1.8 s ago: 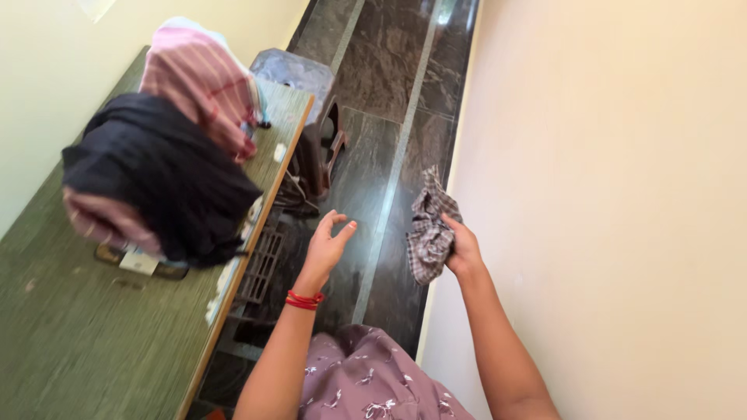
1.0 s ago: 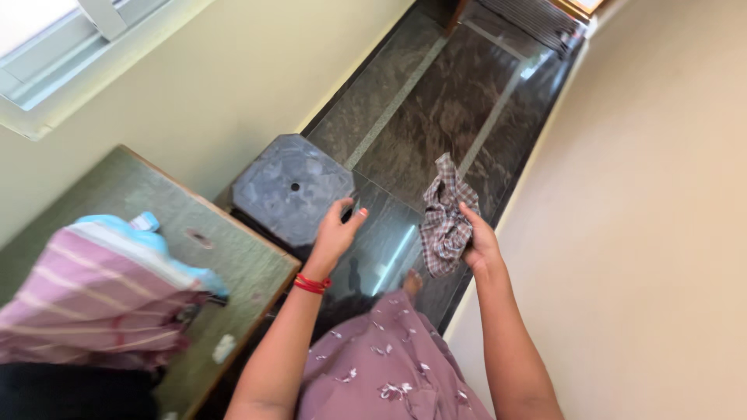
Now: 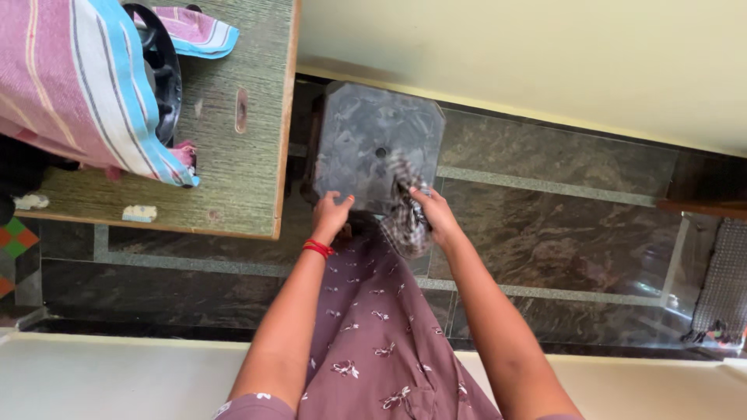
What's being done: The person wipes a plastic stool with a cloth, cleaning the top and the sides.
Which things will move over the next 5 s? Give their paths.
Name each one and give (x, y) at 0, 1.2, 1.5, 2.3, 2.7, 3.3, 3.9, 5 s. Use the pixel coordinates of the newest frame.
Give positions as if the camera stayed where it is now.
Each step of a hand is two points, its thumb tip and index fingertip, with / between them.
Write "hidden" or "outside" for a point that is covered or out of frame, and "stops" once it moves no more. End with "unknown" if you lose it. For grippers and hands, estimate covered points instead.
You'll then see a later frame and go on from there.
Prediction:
checkered cloth: (406, 210) (416, 115) (334, 128) (425, 101) (414, 168) (369, 126) (346, 192) (402, 107)
left hand: (351, 198)/(336, 195) (344, 166)/(328, 155) (345, 170)/(326, 163) (344, 167)/(324, 159) (345, 167)/(324, 159) (344, 171)/(320, 163) (296, 193)/(292, 185) (362, 164)/(347, 147)
right hand: (414, 190)/(413, 188) (395, 131)/(406, 109) (334, 155)/(325, 135) (405, 108)/(418, 92) (398, 182)/(404, 165) (348, 140)/(353, 118) (340, 219)/(323, 201) (387, 129)/(385, 110)

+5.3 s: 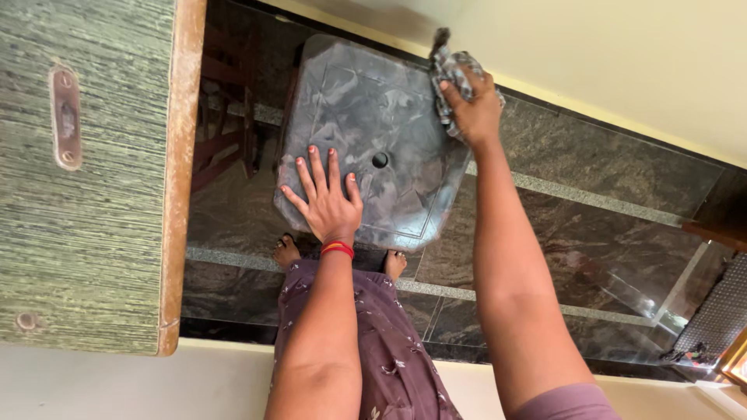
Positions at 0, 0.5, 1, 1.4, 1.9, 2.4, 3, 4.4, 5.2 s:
checkered cloth: (462, 89) (445, 181) (446, 195) (436, 123) (419, 100) (395, 144) (327, 199) (406, 217) (405, 217)
left hand: (349, 175)/(331, 148) (349, 177)/(330, 149) (355, 171)/(333, 145) (361, 166)/(339, 139) (377, 182)/(347, 149) (365, 186)/(332, 155) (332, 209)/(314, 144) (373, 223)/(360, 188) (371, 222)/(358, 188)
right hand: (444, 86)/(461, 65) (429, 196)/(457, 175) (423, 210)/(434, 189) (399, 135)/(413, 109) (386, 116)/(393, 91) (367, 159)/(370, 136) (286, 202)/(289, 196) (393, 216)/(402, 216) (391, 214)/(407, 216)

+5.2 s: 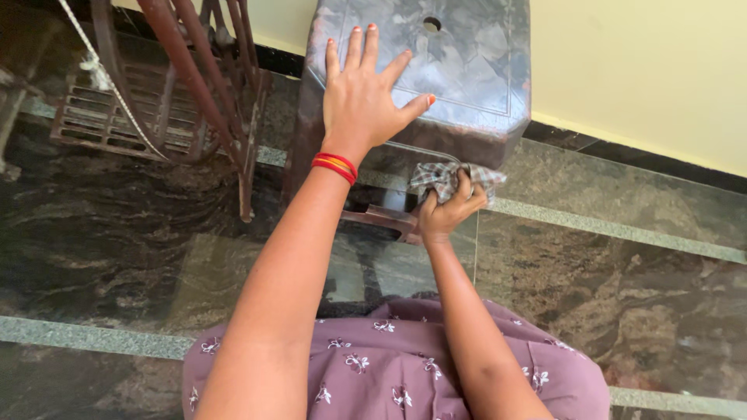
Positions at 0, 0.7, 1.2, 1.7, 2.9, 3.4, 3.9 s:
checkered cloth: (455, 182) (443, 178) (433, 219) (458, 209) (431, 239) (412, 244) (428, 235)
left hand: (430, 99)/(407, 50) (459, 105)/(451, 65) (518, 131)/(500, 92) (517, 133)/(499, 99) (512, 134)/(504, 102) (521, 132)/(495, 123) (515, 134)/(500, 109)
right hand: (435, 190)/(459, 173) (437, 198)/(463, 168) (400, 234)/(413, 216) (463, 209)/(477, 194) (437, 220)/(431, 219) (401, 252)/(408, 243) (433, 224)/(435, 216)

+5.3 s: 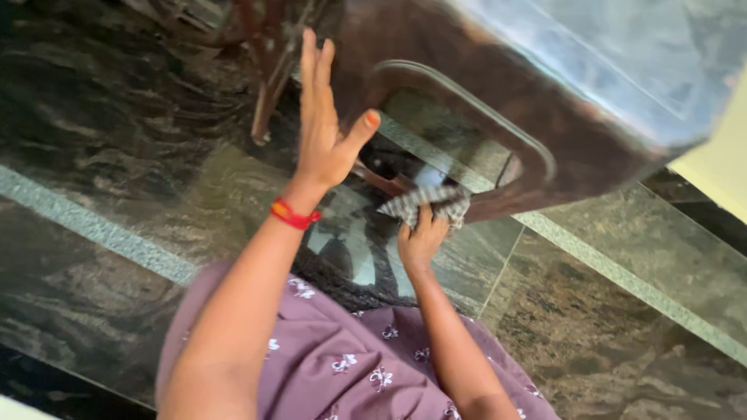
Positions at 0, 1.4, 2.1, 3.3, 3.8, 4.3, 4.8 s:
checkered cloth: (427, 205) (336, 166) (307, 151) (363, 178) (447, 20) (363, 126) outside
left hand: (375, 117)/(325, 44) (289, 91)/(339, 80) (261, 90)/(301, 82) (319, 121)/(345, 118) (319, 119)/(349, 121) (277, 99)/(289, 81) (355, 134)/(373, 105)
right hand: (409, 219)/(423, 201) (322, 184)/(326, 180) (310, 176)/(313, 170) (370, 213)/(361, 180) (398, 46)/(401, 21) (327, 167)/(334, 146) outside

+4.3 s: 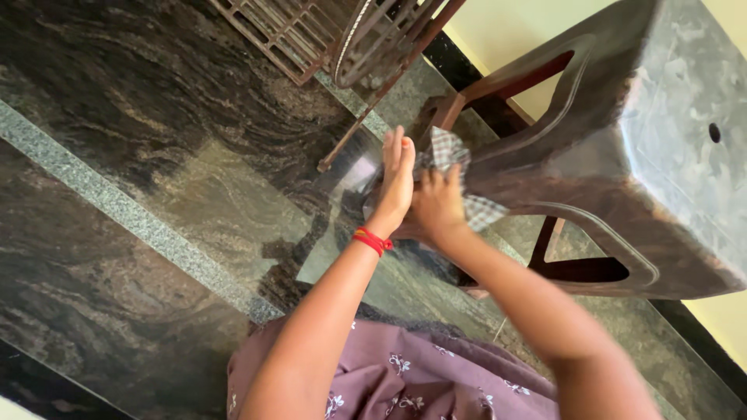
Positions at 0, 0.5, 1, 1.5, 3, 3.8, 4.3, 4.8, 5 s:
checkered cloth: (453, 177) (619, 31) (593, 104) (623, 79) (731, 132) (731, 159) (679, 150) (703, 171) (693, 163)
grey-brown plastic stool: (589, 157) (589, 157) (589, 157) (589, 157) (600, 185) (614, 176) (607, 184) stops
left hand: (406, 144)/(397, 129) (470, 186)/(471, 163) (477, 200)/(468, 160) (527, 189)/(512, 147) (678, 161)/(659, 69) (636, 106)/(623, 18) (611, 130)/(625, 76) (630, 108)/(636, 52) (664, 96)/(641, 56)
right hand: (413, 206)/(419, 188) (562, 57)/(584, 27) (585, 132)/(574, 106) (631, 126)/(620, 89) (732, 116)/(737, 118) (710, 172)/outside (655, 200)/(665, 147) (722, 164)/outside (670, 143)/(682, 116)

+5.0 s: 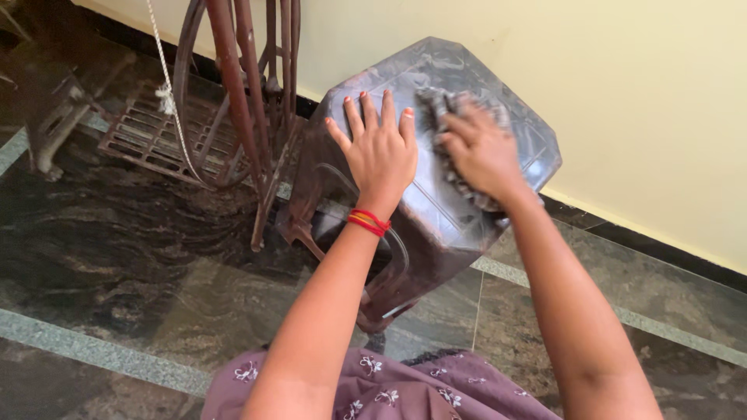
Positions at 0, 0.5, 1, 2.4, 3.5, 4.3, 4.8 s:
checkered cloth: (469, 142) (481, 143) (467, 172) (463, 158) (464, 172) (464, 167) (462, 163)
left hand: (408, 112)/(385, 92) (413, 116)/(391, 105) (407, 127)/(390, 109) stops
right hand: (444, 136)/(445, 114) (465, 148)/(469, 124) (455, 191)/(448, 165) (454, 174)/(454, 153) (450, 196)/(445, 177) (446, 182)/(452, 176) (451, 171)/(459, 165)

